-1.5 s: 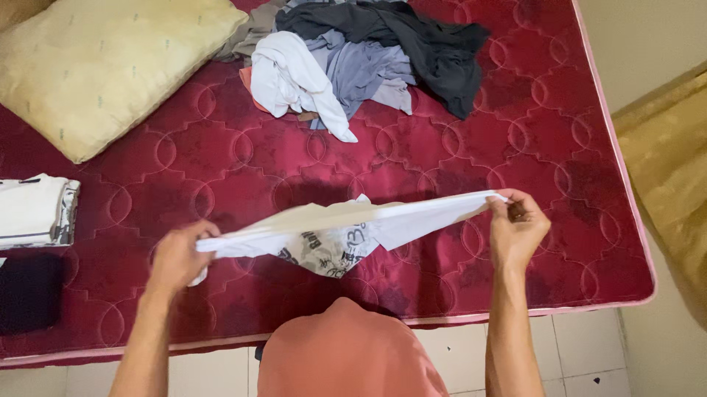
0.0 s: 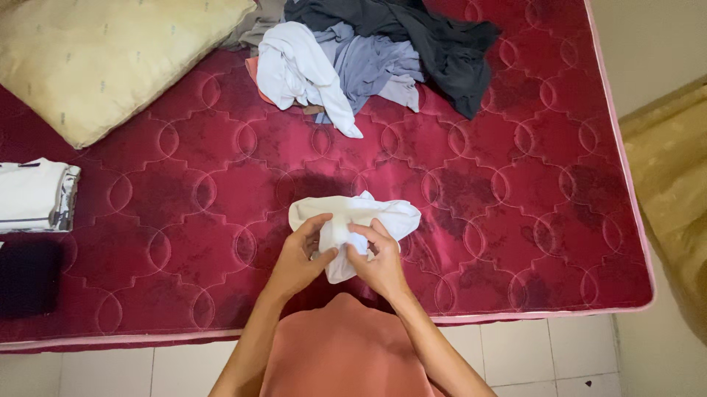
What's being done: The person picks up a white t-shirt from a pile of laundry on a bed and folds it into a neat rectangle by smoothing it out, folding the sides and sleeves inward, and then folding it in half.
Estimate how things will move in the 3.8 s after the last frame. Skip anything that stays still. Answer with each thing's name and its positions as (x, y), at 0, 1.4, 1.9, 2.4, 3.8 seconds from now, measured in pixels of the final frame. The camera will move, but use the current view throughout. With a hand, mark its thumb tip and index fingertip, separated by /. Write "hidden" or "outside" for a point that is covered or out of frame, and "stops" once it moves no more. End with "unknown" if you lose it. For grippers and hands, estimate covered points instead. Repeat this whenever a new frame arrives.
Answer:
white printed t-shirt: (351, 229) (344, 232) (344, 230) (338, 230) (337, 113)
left hand: (339, 254)/(333, 216) (303, 246)/(299, 239) (288, 237)/(287, 217) (234, 235)/(221, 230) (160, 53)/(151, 25)
right hand: (345, 249)/(345, 227) (373, 231)/(378, 230) (372, 233)/(377, 236) (425, 227)/(431, 217) (512, 109)/(507, 110)

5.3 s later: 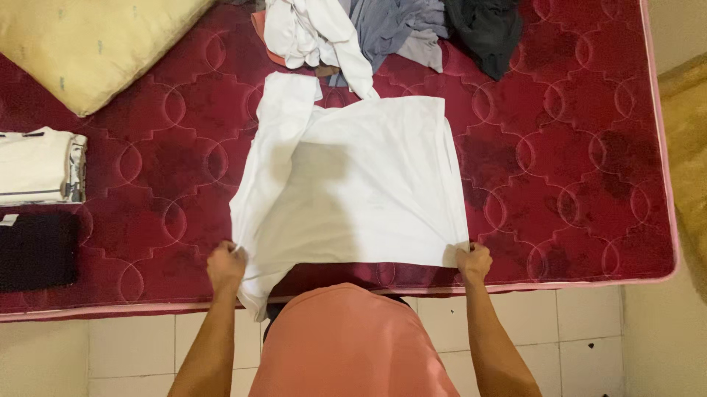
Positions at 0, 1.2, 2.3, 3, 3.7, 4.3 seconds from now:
white printed t-shirt: (351, 185) (348, 200) (343, 184) (340, 179) stops
left hand: (243, 251)/(229, 246) (261, 165)/(253, 166) (246, 124)/(244, 129) (237, 141)/(230, 145) (225, 198)/(220, 201) (239, 248)/(232, 261)
right hand: (460, 251)/(467, 247) (431, 136)/(435, 140) (458, 124)/(463, 130) (441, 139)/(444, 137) (440, 191)/(446, 194) (451, 248)/(458, 257)

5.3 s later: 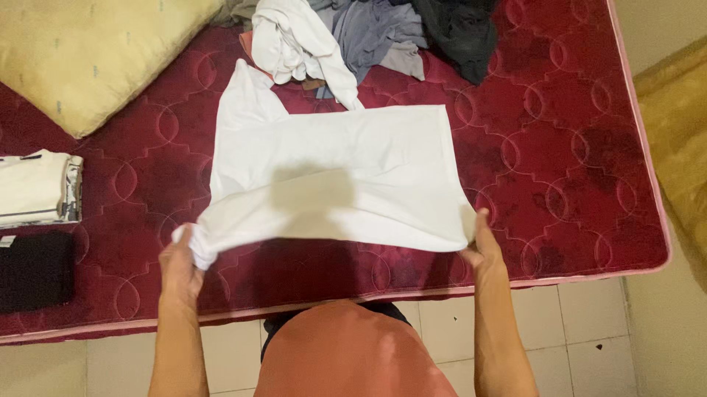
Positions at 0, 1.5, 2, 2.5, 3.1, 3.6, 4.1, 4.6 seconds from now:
white printed t-shirt: (335, 182) (316, 118) (327, 154) (324, 175) (327, 189) (328, 198) (325, 195) (329, 204)
left hand: (186, 226)/(201, 225) (155, 156)/(183, 164) (218, 238)/(221, 242) (211, 278)/(212, 291) (213, 288)/(211, 300) (214, 255)/(201, 263) (209, 231)/(204, 233) (216, 221)/(213, 222)
right hand: (480, 213)/(462, 215) (477, 144)/(471, 142) (445, 210)/(448, 210) (447, 233)/(450, 236) (451, 257)/(453, 261) (446, 250)/(458, 253) (401, 230)/(414, 215) (403, 230)/(417, 219)

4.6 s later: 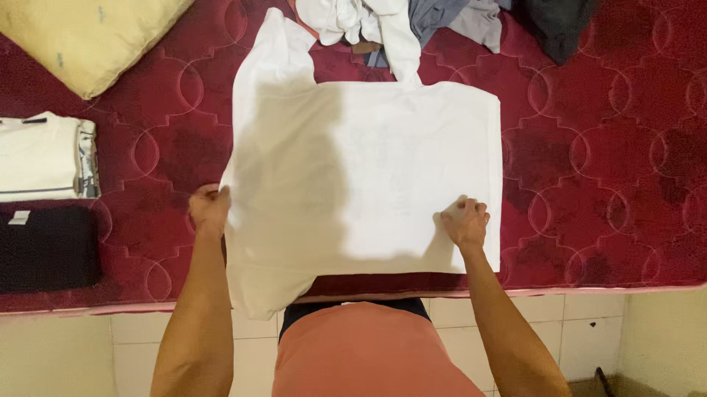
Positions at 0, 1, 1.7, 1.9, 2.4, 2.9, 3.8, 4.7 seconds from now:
crumpled white garment: (359, 20) (359, 20) (359, 20) (359, 20) (363, 13) (350, 33) stops
left hand: (230, 188)/(225, 188) (225, 136)/(225, 140) (236, 103)/(235, 108) (249, 98)/(244, 103) (244, 87)/(246, 93) (243, 83)/(244, 85) (229, 102)/(233, 111) (221, 165)/(219, 178)
right hand: (443, 215)/(460, 204) (465, 161)/(483, 158) (510, 105)/(517, 91) (435, 75)/(452, 67) (457, 27)/outside (484, 101)/(492, 93) (482, 120)/(488, 127) (485, 168)/(498, 168)

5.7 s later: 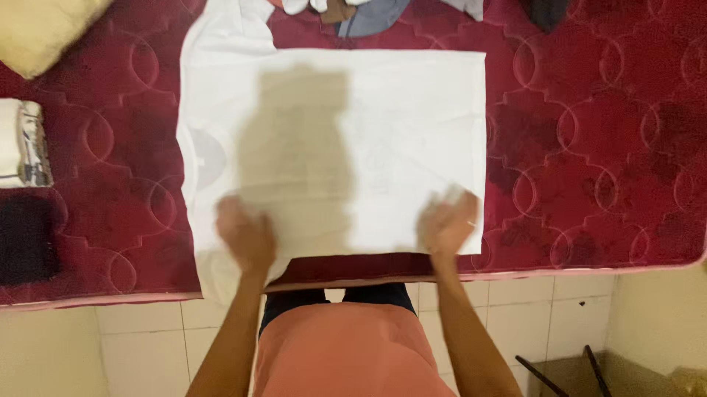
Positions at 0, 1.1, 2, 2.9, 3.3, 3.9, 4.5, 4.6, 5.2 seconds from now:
left hand: (265, 214)/(235, 196) (269, 203)/(245, 179) (287, 160)/(256, 134) (242, 90)/(219, 58) (317, 131)/(297, 103) (237, 196)/(206, 181) (235, 288)/(229, 280) (234, 296)/(230, 293) (174, 247)/(193, 240)
right hand: (445, 202)/(458, 199) (387, 178)/(408, 156) (470, 112)/(497, 101) (482, 69)/(501, 54) (363, 134)/(368, 108) (480, 175)/(492, 156) (398, 247)/(410, 224) (419, 248)/(425, 224) (466, 232)/(467, 224)

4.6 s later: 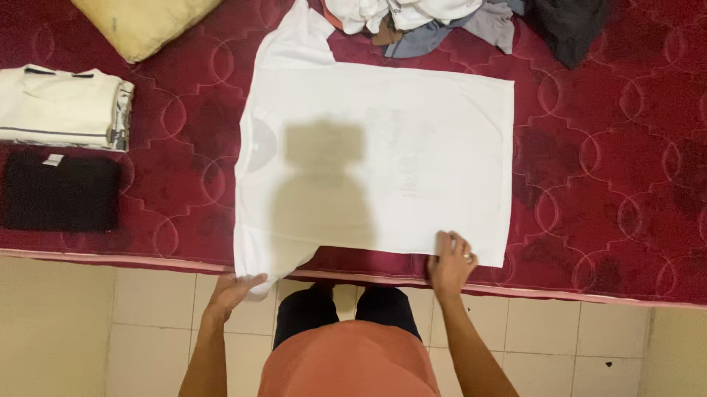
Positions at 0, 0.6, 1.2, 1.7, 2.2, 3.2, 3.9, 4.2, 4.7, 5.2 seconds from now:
white printed t-shirt: (373, 161) (361, 159) (370, 140) (374, 139) (371, 142) (375, 144) (381, 152) stops
left hand: (264, 277)/(258, 277) (230, 215)/(243, 215) (240, 150)/(253, 149) (241, 136)/(252, 138) (246, 200)/(240, 193) (251, 191)/(250, 196) (264, 183)/(262, 184) (272, 166)/(273, 166) (254, 155)/(253, 156) (259, 194)/(254, 188)
right hand: (436, 256)/(443, 233) (480, 246)/(482, 239) (499, 197)/(497, 195) (505, 181)/(503, 183) (493, 208)/(503, 208) (500, 218)/(514, 213) (425, 194)/(428, 197) (328, 189)/(325, 186) (314, 161)/(318, 162) (301, 190)/(333, 163)

